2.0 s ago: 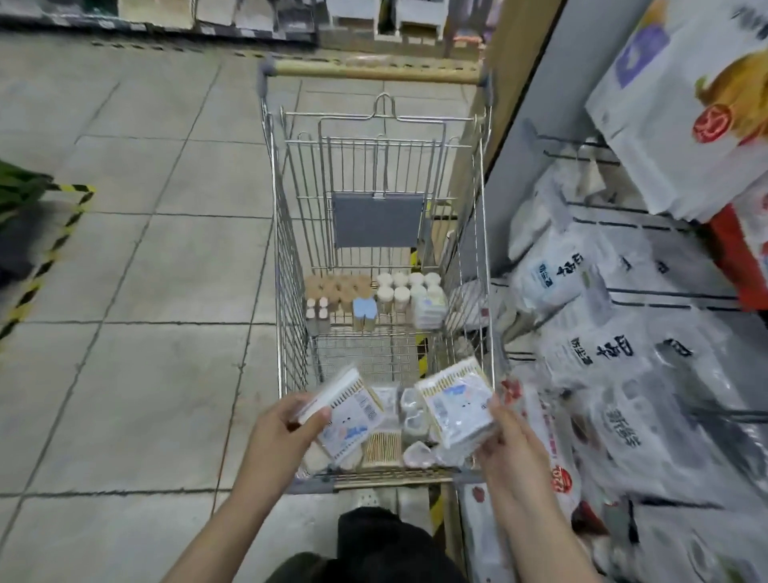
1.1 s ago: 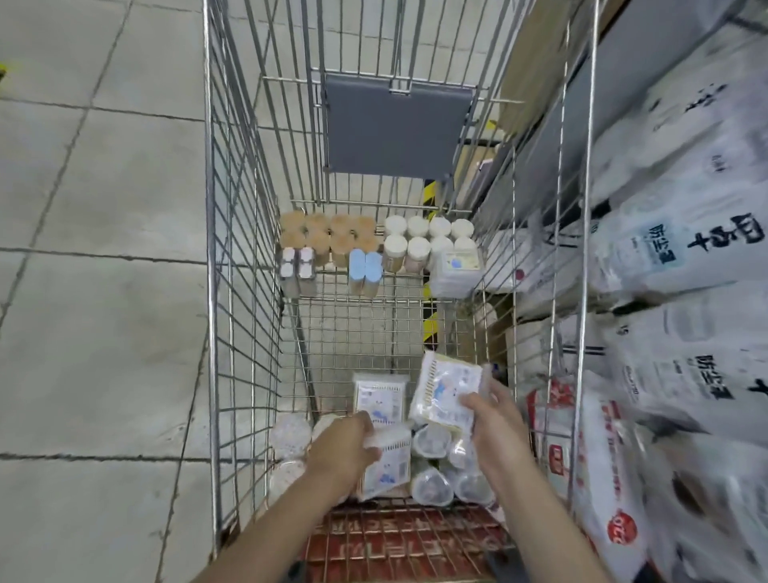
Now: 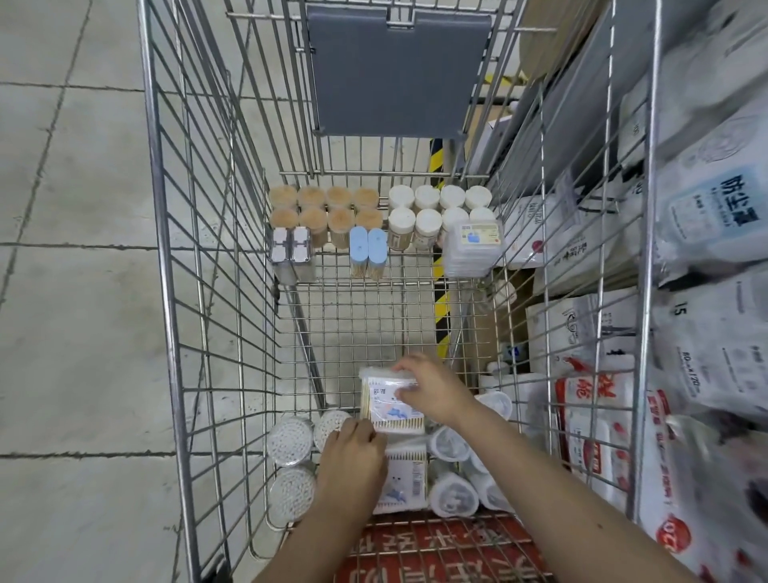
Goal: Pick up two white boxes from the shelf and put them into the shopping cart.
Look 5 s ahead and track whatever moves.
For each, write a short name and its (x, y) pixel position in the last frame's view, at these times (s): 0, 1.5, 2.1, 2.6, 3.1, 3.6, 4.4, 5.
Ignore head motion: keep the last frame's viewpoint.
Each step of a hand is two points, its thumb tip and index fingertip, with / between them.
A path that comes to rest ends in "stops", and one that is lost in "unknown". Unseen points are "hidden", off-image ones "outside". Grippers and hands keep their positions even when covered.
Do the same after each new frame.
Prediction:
white cotton swab packet: (401, 478) outside hidden hidden hidden hidden hidden hidden
white cotton swab packet: (394, 402) outside hidden hidden hidden hidden hidden hidden
left hand: (374, 497)/(378, 475) outside unknown
right hand: (398, 387)/(391, 364) outside unknown

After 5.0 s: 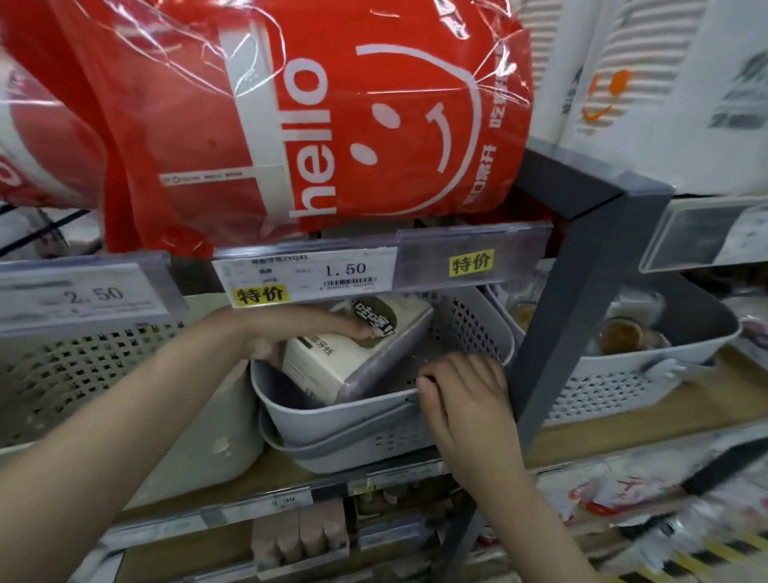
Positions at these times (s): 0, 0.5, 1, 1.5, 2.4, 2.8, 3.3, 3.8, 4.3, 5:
white and green dental floss box: (358, 343) (380, 359) (416, 386) (499, 400) (536, 413) (546, 431) outside hidden hidden hidden
clear cotton swab box with white lid: hidden (633, 303) (633, 303) (633, 303) (625, 284) outside outside hidden hidden outside
right hand: (430, 364)/(429, 379) (426, 368)/(418, 360) (585, 393)/(551, 386) (674, 315)/(657, 304) (649, 318)/(624, 264) outside outside/(486, 543) unknown

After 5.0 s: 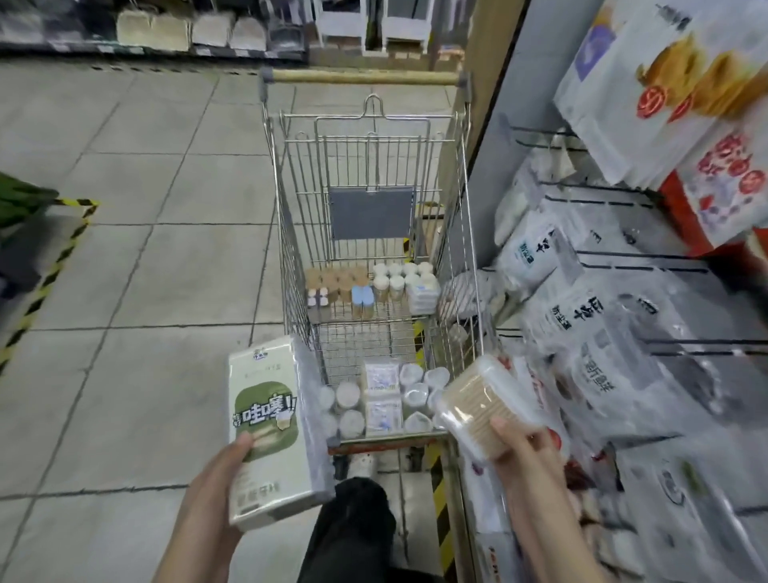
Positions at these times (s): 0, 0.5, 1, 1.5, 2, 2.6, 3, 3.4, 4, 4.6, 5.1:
white and green dental floss box: (276, 430) (298, 314) (335, 309) (331, 328) (328, 335) stops
clear cotton swab box with white lid: (486, 409) (435, 309) (419, 307) (414, 329) (405, 327) (398, 327) (368, 317) (351, 315) stops
left hand: (257, 441)/(276, 430) (285, 306)/(286, 322) (335, 307)/(325, 316) (329, 325)/(322, 339) (318, 344)/(314, 340) (344, 348)/(330, 319) (340, 343)/(329, 321) (332, 349)/(330, 330) (333, 350)/(330, 328) (347, 341)/(348, 334) (384, 379)/(391, 364)
right hand: (483, 422)/(489, 400) (428, 320)/(446, 316) (411, 317)/(431, 318) (406, 346)/(423, 333) (402, 335)/(416, 340) (395, 342)/(409, 329) (359, 329)/(380, 319) (340, 330)/(354, 316) (346, 326)/(355, 317) (403, 343)/(398, 339) (458, 453)/(456, 435)

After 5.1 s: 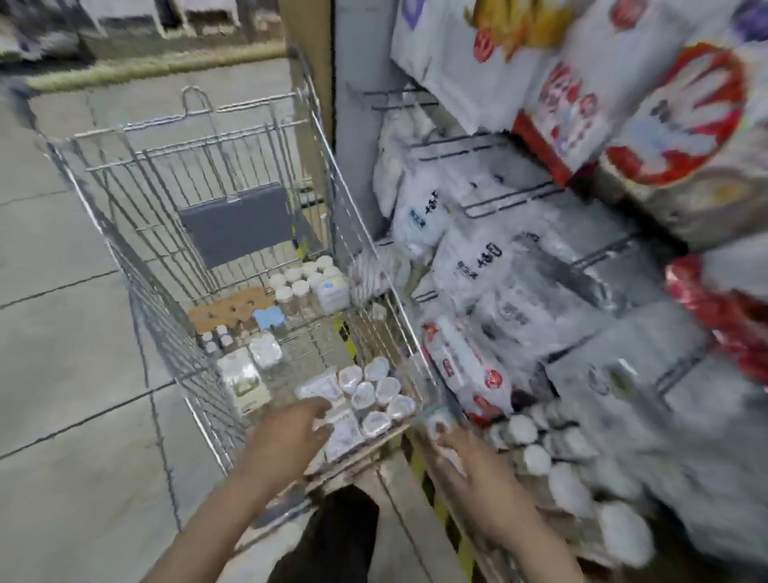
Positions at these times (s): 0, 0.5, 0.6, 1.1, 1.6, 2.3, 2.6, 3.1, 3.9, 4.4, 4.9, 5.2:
left hand: (334, 418)/(335, 395) outside outside unknown
right hand: (438, 459)/(428, 439) outside outside unknown

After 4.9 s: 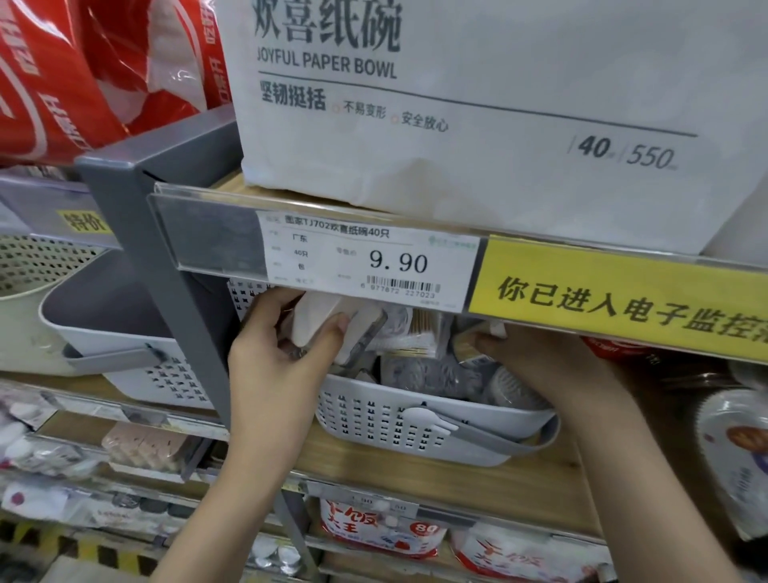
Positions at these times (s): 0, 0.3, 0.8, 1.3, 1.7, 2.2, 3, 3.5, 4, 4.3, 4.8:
small white toothpick box: (336, 325) (333, 329) (302, 340) (274, 383) (251, 400) (295, 406) outside hidden hidden outside outside
small white toothpick box with yellow label: hidden hidden hidden hidden (370, 353) (420, 342) outside outside outside outside outside
left hand: (341, 314)/(327, 283) (336, 317)/(316, 284) (312, 340)/(282, 300) (285, 388)/(247, 344) (264, 400)/(227, 360) (298, 406)/(257, 348) outside unknown
right hand: (476, 331)/(479, 340) (426, 344)/(422, 317) (347, 378)/(349, 380) (363, 374)/(344, 372) (389, 334)/(376, 314) (453, 283)/(435, 300) outside outside outside outside outside

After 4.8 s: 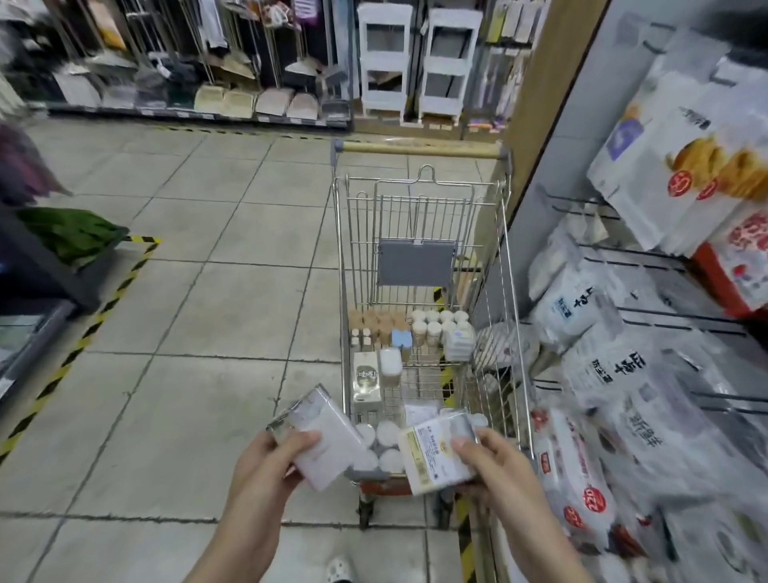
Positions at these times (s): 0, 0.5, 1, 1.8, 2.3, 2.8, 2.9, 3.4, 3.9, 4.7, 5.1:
small white toothpick box: (317, 436) (347, 346) (382, 317) (373, 322) (373, 329) (375, 332) stops
small white toothpick box with yellow label: (439, 452) (427, 359) (424, 318) (409, 317) (392, 319) (390, 325) (389, 326) (388, 331) stops
left hand: (328, 447)/(319, 424) (340, 351)/(342, 335) (386, 323)/(378, 317) (379, 320)/(365, 320) (379, 331)/(365, 329) (382, 336)/(369, 330) (382, 336)/(370, 330) (379, 340)/(371, 331) (380, 355)/(375, 340) (388, 351)/(390, 346) (369, 409)/(376, 398)
right hand: (451, 444)/(445, 439) (434, 358)/(439, 358) (425, 317)/(432, 320) (411, 324)/(413, 316) (389, 322)/(394, 319) (381, 328)/(388, 320) (381, 328)/(387, 321) (389, 331)/(389, 328) (388, 337)/(389, 335) (409, 361)/(406, 361) (415, 417)/(414, 413)

